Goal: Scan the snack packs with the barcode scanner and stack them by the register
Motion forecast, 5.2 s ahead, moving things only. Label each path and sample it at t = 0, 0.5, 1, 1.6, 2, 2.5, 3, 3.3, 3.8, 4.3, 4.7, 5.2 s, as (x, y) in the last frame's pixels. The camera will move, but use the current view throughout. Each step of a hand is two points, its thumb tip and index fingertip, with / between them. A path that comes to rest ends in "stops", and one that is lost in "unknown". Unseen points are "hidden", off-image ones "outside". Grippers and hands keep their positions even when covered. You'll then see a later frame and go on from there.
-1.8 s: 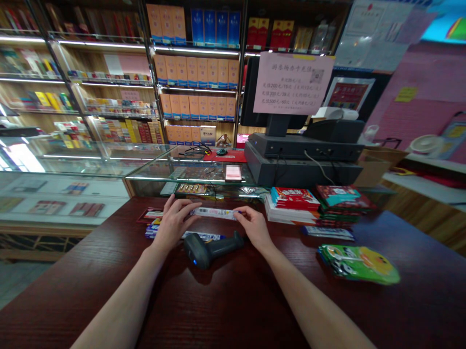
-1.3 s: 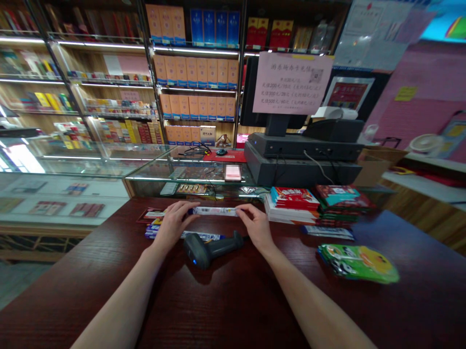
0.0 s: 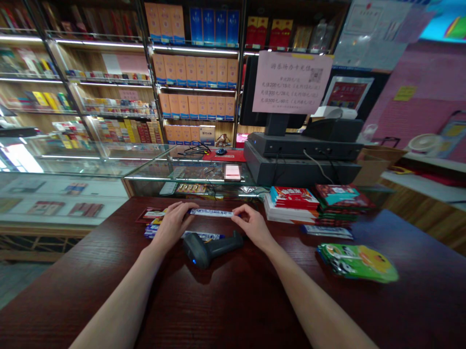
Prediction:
blue and white candy stick: (213, 212) (216, 213) (222, 214) (253, 214) (288, 216) (319, 221) (338, 233) (341, 235) (341, 236) (337, 238) (335, 238) (334, 240)
left hand: (194, 215)/(198, 209) (200, 219)/(202, 207) (204, 216)/(206, 208) (231, 214)/(235, 207) (257, 217)/(264, 208) (289, 224)/(289, 219) (307, 235)/(306, 230) (310, 238)/(309, 233) (316, 243)/(314, 240) (314, 243)/(316, 236) (308, 241)/(314, 233) (305, 240)/(312, 233)
right hand: (233, 216)/(235, 216) (236, 216)/(236, 215) (243, 218)/(237, 209) (271, 218)/(265, 210) (302, 217)/(294, 211) (337, 224)/(334, 220) (353, 235)/(346, 231) (354, 229)/(345, 227) (347, 226)/(341, 229) (344, 227)/(338, 231) (342, 230)/(338, 236) (337, 232)/(331, 234)

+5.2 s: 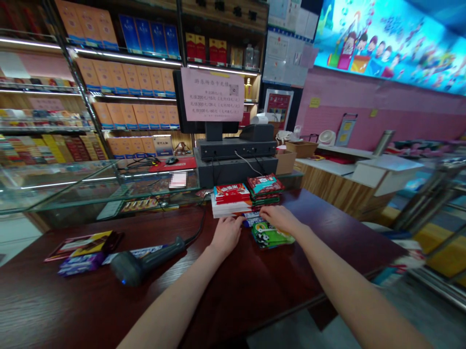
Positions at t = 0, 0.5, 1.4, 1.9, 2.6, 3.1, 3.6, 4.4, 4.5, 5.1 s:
blue and white candy stick: (138, 253) (138, 253) (138, 253) (138, 253) (143, 253) (142, 250) (150, 239) (151, 227) stops
left hand: (239, 228)/(245, 221) (225, 224)/(231, 217) (165, 217)/(171, 215) (132, 228)/(139, 224) (129, 249)/(134, 240) (124, 254)/(133, 244) (130, 247)/(141, 236) (130, 234)/(135, 223) (128, 233)/(134, 222) (126, 230)/(131, 225)
right hand: (262, 214)/(261, 217) (257, 218)/(255, 218) (211, 220)/(209, 222) (181, 226)/(179, 231) (154, 235)/(156, 246) (154, 239)/(155, 249) (164, 233)/(164, 234) (168, 227)/(162, 222) (166, 227)/(161, 221) (164, 223)/(161, 219)

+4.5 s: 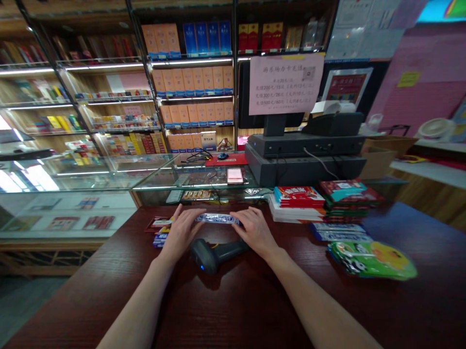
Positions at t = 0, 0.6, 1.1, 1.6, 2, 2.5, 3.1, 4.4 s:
blue and white candy stick: (218, 218) (220, 217) (218, 219) (210, 214) (199, 211) (196, 212) (195, 211) (192, 209)
black barcode scanner: (216, 254) (216, 254) (216, 254) (216, 254) (216, 254) (215, 254) (220, 245) (221, 241)
left hand: (203, 222)/(206, 212) (202, 219)/(204, 214) (204, 224)/(207, 211) (194, 219)/(197, 210) (185, 217)/(187, 208) (183, 217)/(186, 209) (183, 217)/(184, 209) (180, 216)/(182, 207)
right hand: (234, 222)/(229, 216) (234, 219)/(230, 213) (235, 217)/(232, 214) (239, 217)/(235, 212) (231, 234)/(226, 227) (227, 267)/(218, 241) (228, 254)/(220, 235) (228, 252)/(220, 230)

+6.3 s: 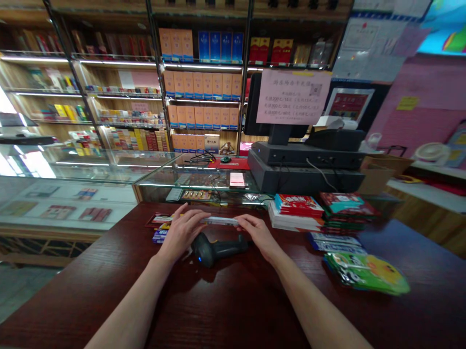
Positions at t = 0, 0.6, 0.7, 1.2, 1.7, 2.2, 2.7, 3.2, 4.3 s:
blue and white candy stick: (221, 221) (223, 222) (226, 223) (239, 225) (263, 225) (298, 229) (324, 234) (340, 239) (345, 244)
left hand: (205, 224)/(209, 215) (206, 226)/(211, 220) (208, 227)/(213, 221) (219, 227)/(225, 220) (242, 227)/(247, 220) (272, 233)/(278, 226) (298, 238)/(307, 231) (314, 242)/(324, 234) (319, 247)/(324, 237)
right hand: (237, 219)/(233, 222) (240, 225)/(237, 220) (243, 225)/(240, 220) (258, 230)/(254, 220) (280, 230)/(275, 222) (311, 232)/(305, 223) (340, 237)/(333, 229) (357, 243)/(348, 233) (368, 242)/(351, 239)

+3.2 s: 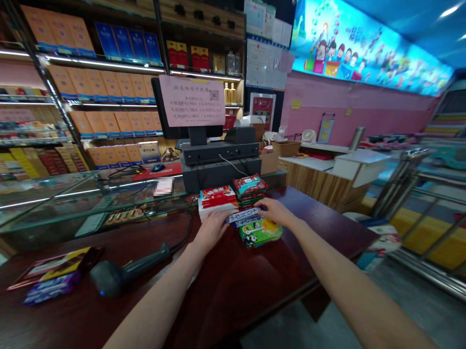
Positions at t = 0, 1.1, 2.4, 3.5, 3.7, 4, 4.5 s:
left hand: (227, 224)/(234, 215) (235, 226)/(239, 217) (216, 227)/(222, 217) (148, 230)/(154, 223) (132, 230)/(138, 223) (112, 237)/(118, 230) (86, 245)/(90, 238)
right hand: (259, 213)/(254, 207) (267, 209)/(259, 211) (249, 210)/(240, 212) (188, 224)/(178, 226) (178, 229)/(169, 231) (165, 233)/(157, 236) (147, 237)/(137, 241)

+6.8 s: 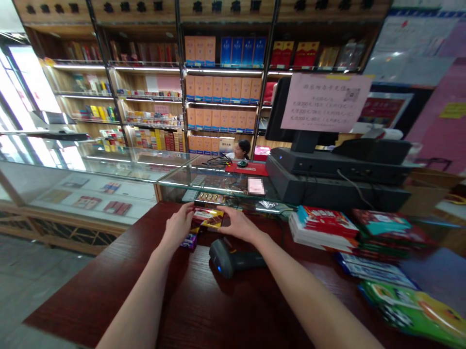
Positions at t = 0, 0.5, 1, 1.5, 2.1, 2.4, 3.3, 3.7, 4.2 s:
red and yellow chocolate pack: (207, 217) (244, 218) (266, 225) (262, 226) (261, 230) (261, 232) (261, 229) (260, 224) (262, 225)
left hand: (191, 212)/(195, 204) (220, 224)/(222, 204) (230, 225)/(235, 210) (225, 228)/(233, 213) (227, 231)/(235, 213) (228, 232)/(235, 214) (229, 225)/(233, 213) (230, 224)/(227, 203) (232, 227)/(236, 203)
right hand: (219, 230)/(216, 208) (253, 233)/(251, 207) (269, 241)/(270, 214) (268, 240)/(268, 215) (268, 241)/(267, 215) (269, 242)/(269, 216) (267, 237)/(267, 224) (268, 230)/(265, 227) (275, 224)/(267, 235)

